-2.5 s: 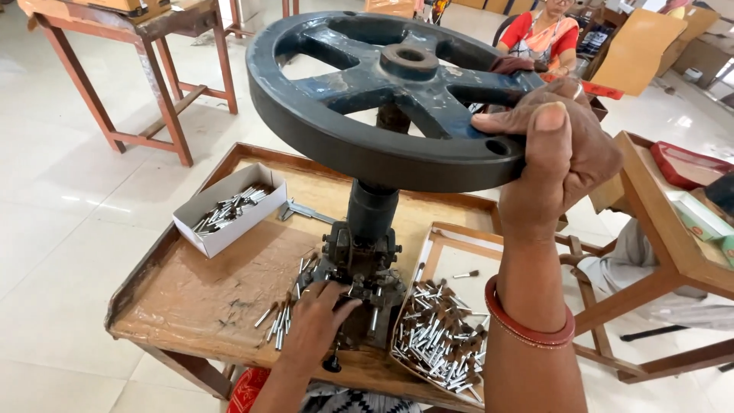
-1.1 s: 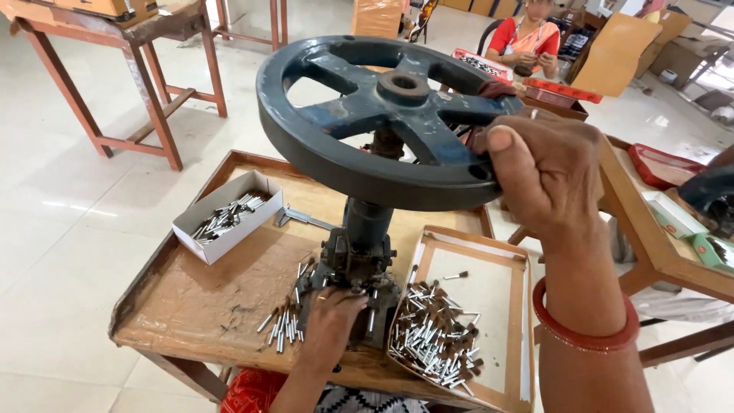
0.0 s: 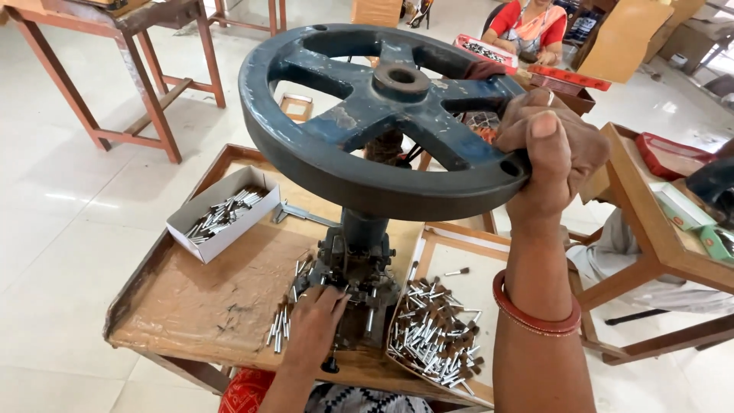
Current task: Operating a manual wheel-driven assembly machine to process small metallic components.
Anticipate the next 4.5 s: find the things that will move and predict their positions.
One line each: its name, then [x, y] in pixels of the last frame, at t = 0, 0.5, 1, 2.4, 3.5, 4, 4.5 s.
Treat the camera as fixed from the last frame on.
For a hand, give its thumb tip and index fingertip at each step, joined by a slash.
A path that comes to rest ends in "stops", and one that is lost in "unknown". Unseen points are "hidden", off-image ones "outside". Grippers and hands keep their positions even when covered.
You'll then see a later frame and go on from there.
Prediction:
blue spoked press handwheel: [399, 88] [403, 87] [386, 104] [401, 89] [414, 85] [408, 84] [399, 86]
small metal-ferrule brush tip: hidden hidden hidden [341, 294] [354, 287] [355, 284] hidden
small metal-ferrule brush tip: hidden hidden hidden [254, 306] [254, 306] [254, 306] [286, 300]
left hand: [344, 299]/[337, 296] [357, 330]/[345, 294] [356, 315]/[344, 303] [331, 306]/[330, 299] [356, 327]/[349, 292] [356, 304]/[357, 292] [273, 315]/[269, 308]
right hand: [550, 118]/[510, 160] [548, 118]/[507, 158] [330, 174]/[377, 210] [513, 151]/[477, 170] [499, 150]/[480, 185] [486, 151]/[473, 186] [521, 148]/[484, 164]

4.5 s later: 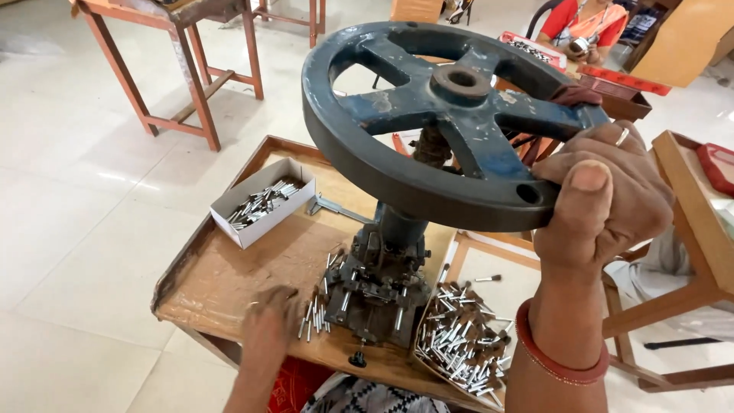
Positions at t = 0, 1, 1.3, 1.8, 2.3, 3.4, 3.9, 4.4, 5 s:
blue spoked press handwheel: [459, 91] [467, 94] [480, 99] [455, 100] [467, 96] [469, 99] [487, 113] [467, 100] [463, 98]
small metal-ferrule brush tip: [318, 294] [388, 290] [389, 291] hidden hidden hidden hidden hidden hidden
small metal-ferrule brush tip: hidden hidden hidden hidden [304, 325] [384, 290] hidden hidden hidden
left hand: [302, 307]/[299, 300] [388, 331]/[377, 290] [385, 318]/[379, 296] [414, 317]/[425, 311] [306, 331]/[294, 325] [389, 328]/[379, 289] [387, 320]/[385, 297] [423, 321]/[433, 308] [306, 318]/[303, 310]
right hand: [592, 162]/[540, 176] [613, 151]/[552, 172] [461, 149]/[473, 203] [596, 161]/[544, 178] [594, 170]/[542, 184] [615, 154]/[556, 173] [396, 151]/[431, 207] [616, 163]/[552, 177] [629, 151]/[568, 175]

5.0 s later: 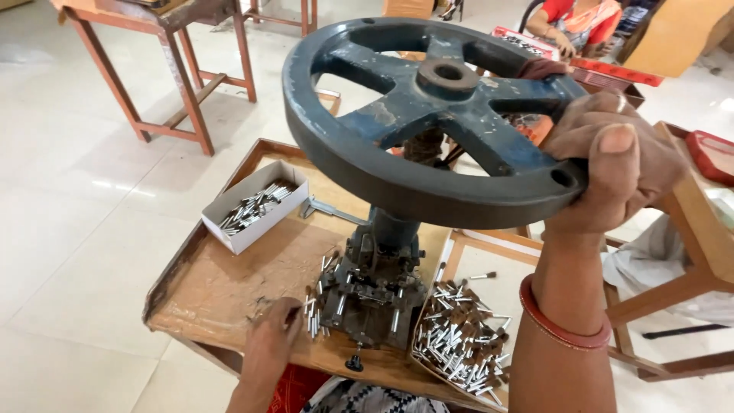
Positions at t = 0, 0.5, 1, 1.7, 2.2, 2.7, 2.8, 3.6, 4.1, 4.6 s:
blue spoked press handwheel: [445, 84] [448, 85] [465, 82] [447, 85] [448, 86] [442, 82] [446, 88] [457, 82] [456, 83] [451, 74]
small metal-ferrule brush tip: [307, 303] [385, 287] [388, 286] hidden hidden hidden hidden hidden hidden hidden
small metal-ferrule brush tip: hidden hidden hidden hidden [301, 291] [354, 293] [365, 294] [381, 287] stops
left hand: [302, 315]/[299, 308] [388, 310]/[367, 287] [383, 317]/[374, 293] [420, 337]/[414, 330] [293, 300]/[285, 297] [347, 304]/[344, 296] [364, 303]/[360, 296] [380, 328]/[373, 292] stops
right hand: [617, 131]/[557, 159] [607, 138]/[546, 166] [516, 154]/[504, 197] [603, 150]/[541, 169] [586, 158]/[531, 174] [599, 142]/[538, 168] [616, 140]/[551, 167] [619, 139]/[553, 161] [619, 138]/[552, 165] [607, 134]/[547, 159]

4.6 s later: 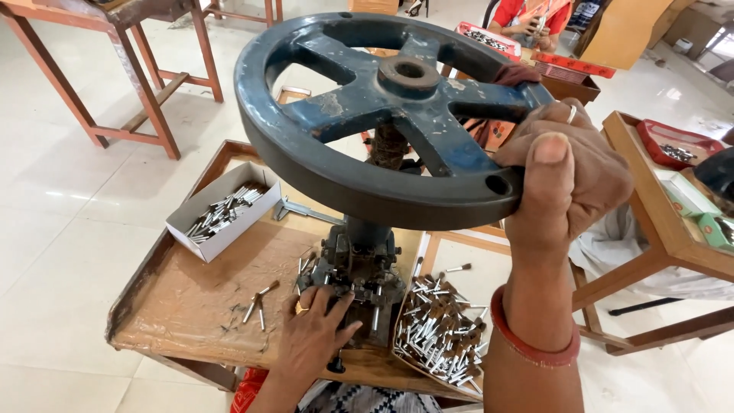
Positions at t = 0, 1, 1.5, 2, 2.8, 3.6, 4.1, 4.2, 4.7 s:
blue spoked press handwheel: [407, 81] [405, 90] [408, 90] [406, 82] [397, 84] [412, 89] [408, 88] [411, 89] [421, 93]
small metal-ferrule brush tip: [250, 310] [250, 310] [314, 305] [353, 287] [366, 294] hidden hidden hidden hidden
small metal-ferrule brush tip: [268, 288] [268, 288] [268, 288] [268, 288] [268, 288] [302, 298] [352, 287] [356, 291] hidden
left hand: [359, 328]/[350, 297] [341, 333]/[330, 325] [308, 319]/[308, 309] [363, 329]/[346, 290] [364, 314]/[371, 303] [295, 308]/[292, 302] [363, 316]/[344, 288] [365, 328]/[347, 291] [362, 320]/[353, 300]
right hand: [555, 138]/[505, 162] [558, 148]/[506, 167] [575, 129]/[521, 158] [567, 130]/[512, 164] [532, 151]/[496, 170] [585, 129]/[528, 157] [565, 135]/[512, 164] [566, 137]/[515, 164] [428, 161]/[435, 193]

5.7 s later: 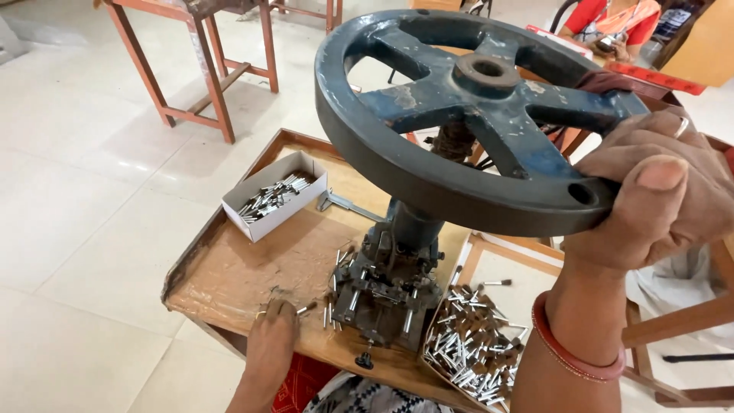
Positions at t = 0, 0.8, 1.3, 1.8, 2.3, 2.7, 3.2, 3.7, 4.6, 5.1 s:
blue spoked press handwheel: [484, 80] [483, 78] [501, 93] [488, 82] [494, 85] [497, 81] [497, 81] [500, 91] [492, 92] [488, 85]
small metal-ferrule brush tip: [305, 309] [387, 280] hidden hidden hidden hidden hidden hidden hidden hidden
small metal-ferrule brush tip: hidden hidden hidden hidden hidden [308, 271] [308, 271] [326, 275] [360, 284] [390, 283]
left hand: [296, 315]/[288, 314] [396, 319]/[380, 281] [397, 320]/[390, 298] [428, 322]/[442, 314] [333, 270]/[350, 259] [300, 286]/[303, 272] [301, 285]/[298, 275] [355, 259]/[354, 250] [350, 291]/[350, 282] [396, 324]/[382, 283]
right hand: [657, 161]/[580, 170] [667, 148]/[587, 173] [398, 132]/[435, 197] [673, 160]/[588, 176] [666, 176]/[578, 189] [635, 184]/[578, 191] [629, 193]/[569, 194] [641, 186]/[571, 194] [677, 168]/[601, 181] [659, 159]/[581, 181]

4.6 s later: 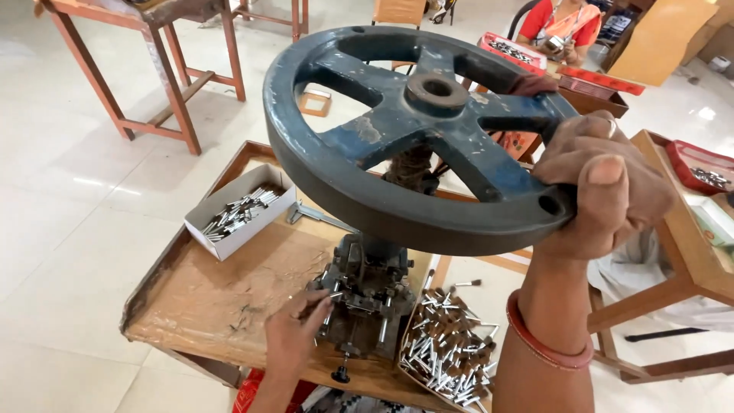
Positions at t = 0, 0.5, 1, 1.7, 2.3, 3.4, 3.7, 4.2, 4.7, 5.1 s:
blue spoked press handwheel: [435, 99] [426, 93] [435, 108] [432, 95] [426, 91] [438, 94] [415, 100] [426, 95] [427, 96] [433, 90]
small metal-ferrule brush tip: [335, 295] [365, 291] hidden hidden hidden hidden hidden hidden hidden hidden
small metal-ferrule brush tip: hidden hidden hidden hidden [295, 290] [367, 295] hidden hidden hidden hidden
left hand: [326, 302]/[324, 294] [373, 331]/[357, 292] [367, 320]/[362, 303] [332, 307]/[328, 305] [289, 306]/[288, 299] [369, 326]/[361, 301] [367, 316]/[360, 302] [421, 347]/[421, 329] [389, 331]/[415, 315] [313, 342]/[307, 321]
right hand: [608, 165]/[546, 179] [588, 160]/[526, 181] [320, 156]/[374, 212] [590, 193]/[524, 191] [606, 154]/[536, 169] [511, 177]/[492, 212] [382, 196]/[416, 217] [590, 181]/[523, 184] [587, 177]/[519, 182] [594, 177]/[529, 185]

